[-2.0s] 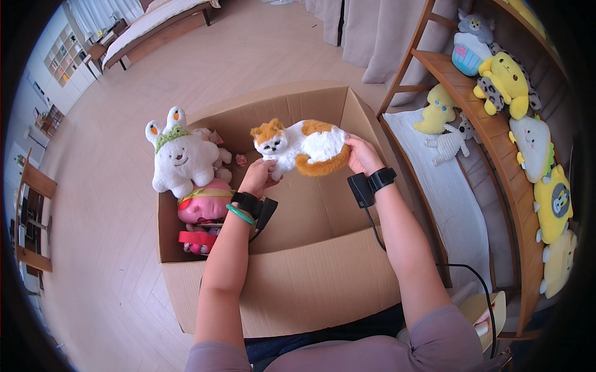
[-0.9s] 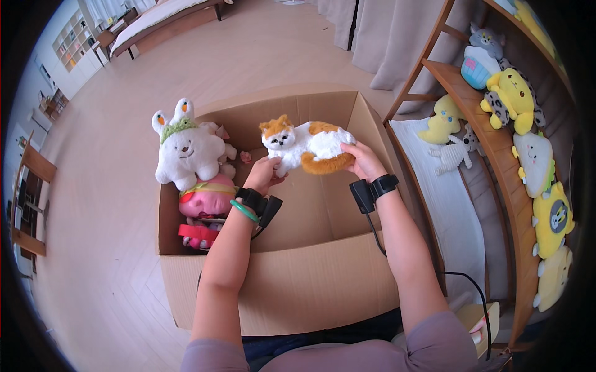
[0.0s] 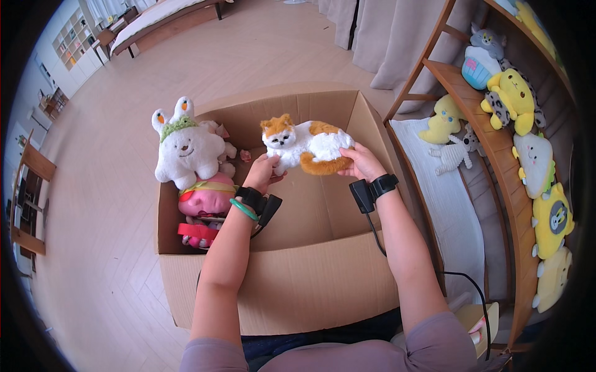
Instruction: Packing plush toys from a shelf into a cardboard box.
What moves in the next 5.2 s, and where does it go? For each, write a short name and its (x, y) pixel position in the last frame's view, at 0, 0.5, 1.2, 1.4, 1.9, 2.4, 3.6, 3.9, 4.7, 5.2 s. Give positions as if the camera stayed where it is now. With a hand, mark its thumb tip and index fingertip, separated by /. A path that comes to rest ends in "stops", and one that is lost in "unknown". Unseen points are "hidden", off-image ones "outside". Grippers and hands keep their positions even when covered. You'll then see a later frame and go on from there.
orange and white plush cat: (307, 145) (326, 142) (322, 148) (332, 142) stops
white ribbed plush mouse: (455, 153) (455, 153) (455, 153) (455, 153) (453, 153) (448, 152) (355, 112) (299, 136) (311, 140) (309, 144)
left hand: (278, 156)/(281, 156) (277, 151)/(262, 145) (289, 157)/(284, 150) (289, 161)/(287, 155) (284, 167)/(285, 162) (282, 171)/(281, 168) (309, 168)/(292, 132) (312, 167)/(304, 140) (311, 164)/(303, 150) (310, 167)/(305, 157)
right hand: (342, 148)/(339, 144) (349, 142)/(348, 137) (339, 143)/(340, 142) (351, 121)/(352, 117) (458, 149)/(467, 143) (448, 151)/(452, 148) (393, 101)/(383, 92) (322, 128)/(317, 114) (326, 160)/(326, 147) (326, 162)/(326, 151)

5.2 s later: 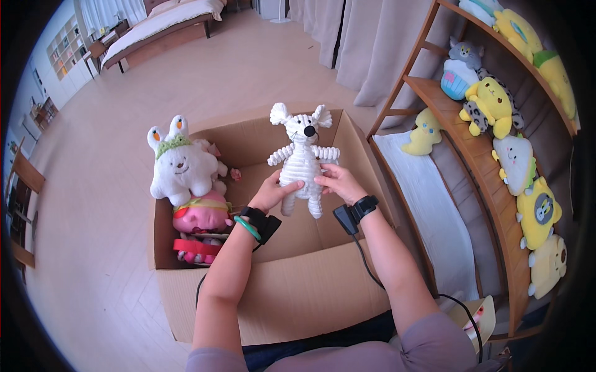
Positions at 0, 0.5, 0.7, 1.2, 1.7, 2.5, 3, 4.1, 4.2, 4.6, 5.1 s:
white ribbed plush mouse: (301, 161) (300, 162) (299, 163) (301, 164) (300, 168) (300, 167) (300, 167) (304, 171) (303, 174) (312, 177) (331, 174)
left hand: (301, 183)/(296, 174) (300, 184)/(294, 174) (300, 185)/(293, 175) (302, 191)/(292, 174) (302, 196)/(297, 173) (301, 196)/(296, 175) (301, 195)/(295, 176) (305, 195)/(301, 180) (307, 197)/(301, 181) (308, 200)/(297, 180) (304, 200)/(293, 178)
right hand: (316, 178)/(316, 168) (318, 177)/(316, 168) (317, 177)/(316, 169) (316, 179)/(316, 170) (315, 181)/(314, 172) (319, 172)/(316, 174) (318, 173)/(317, 173) (317, 158)/(323, 134) (313, 156)/(316, 139) (336, 154)/(337, 153) (340, 160)/(341, 159)

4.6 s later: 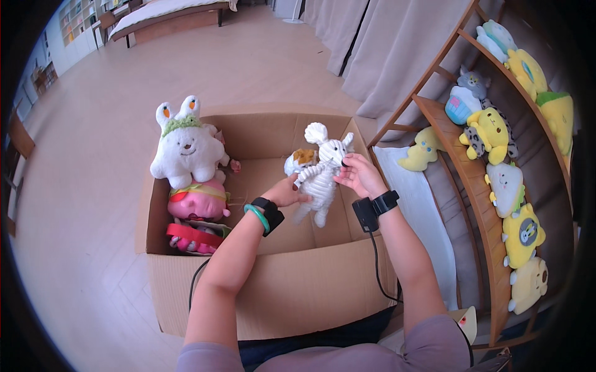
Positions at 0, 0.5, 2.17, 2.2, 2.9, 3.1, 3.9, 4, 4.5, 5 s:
white ribbed plush mouse: (321, 177) (334, 177) (342, 167) stops
pale yellow banana plush with blue eyes: (421, 151) (421, 151) (422, 152) (422, 153) (429, 160) (433, 165) (394, 180) (365, 182) (339, 174) (309, 149)
left hand: (312, 199)/(300, 179) (306, 198)/(297, 176) (298, 217)/(293, 202) (297, 217)/(292, 202) (297, 215)/(293, 201) (296, 211)/(291, 198) (314, 168)/(325, 169) (304, 161)/(326, 171) (323, 189)/(327, 183) (309, 172)/(306, 155)
right hand: (346, 158)/(346, 157) (343, 165)/(343, 164) (405, 162)/(404, 158) (404, 163)/(403, 159) (415, 176)/(413, 174) (421, 182)/(419, 179) (363, 186)/(362, 177) (319, 199)/(312, 192) (291, 220)/(287, 212) (336, 160)/(333, 157)

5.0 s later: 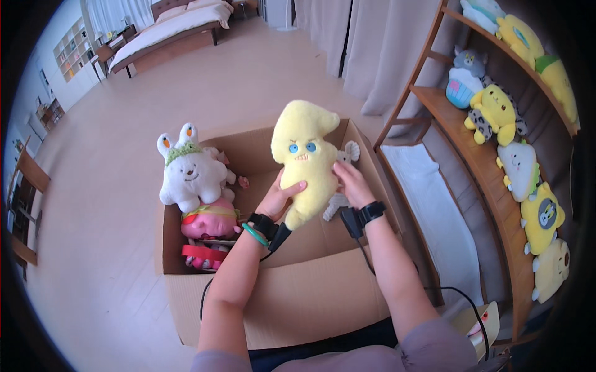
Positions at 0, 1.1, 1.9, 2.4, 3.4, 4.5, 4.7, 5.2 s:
pale yellow banana plush with blue eyes: (305, 160) (311, 165) (311, 168) (310, 169) (308, 175) (304, 184) stops
left hand: (306, 184)/(303, 166) (303, 193)/(292, 169) (303, 188)/(293, 175) (303, 189)/(294, 176) (298, 179)/(291, 178) (287, 170)/(288, 180) (283, 168)/(289, 179) (289, 171)/(290, 176)
right hand: (335, 167)/(333, 163) (328, 176)/(329, 167) (328, 178)/(328, 168) (328, 178)/(328, 168) (326, 183)/(325, 170) (321, 189)/(320, 177) stops

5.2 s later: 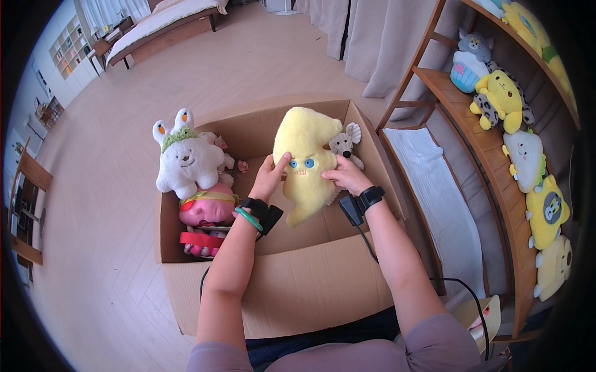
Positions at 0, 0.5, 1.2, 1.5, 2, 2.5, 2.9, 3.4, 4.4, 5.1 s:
pale yellow banana plush with blue eyes: (304, 165) (304, 168) (350, 187) (348, 187) (353, 198) (347, 195) (343, 198) (347, 198) (336, 184) (337, 178)
left hand: (287, 154)/(288, 159) (298, 164)/(283, 155) (318, 192)/(310, 169) (301, 187)/(291, 174) (293, 185)/(286, 168) (307, 242)/(296, 223) (310, 256)/(298, 236) (310, 258)/(298, 238) (310, 199)/(304, 191) (314, 200)/(306, 176)
right hand: (322, 171)/(321, 158) (324, 171)/(329, 150) (363, 181)/(364, 162) (360, 180)/(364, 164) (375, 212)/(379, 195) (371, 215)/(377, 200) (368, 222)/(371, 206) (371, 219)/(374, 203) (361, 174)/(361, 165) (473, 111)/(482, 106)

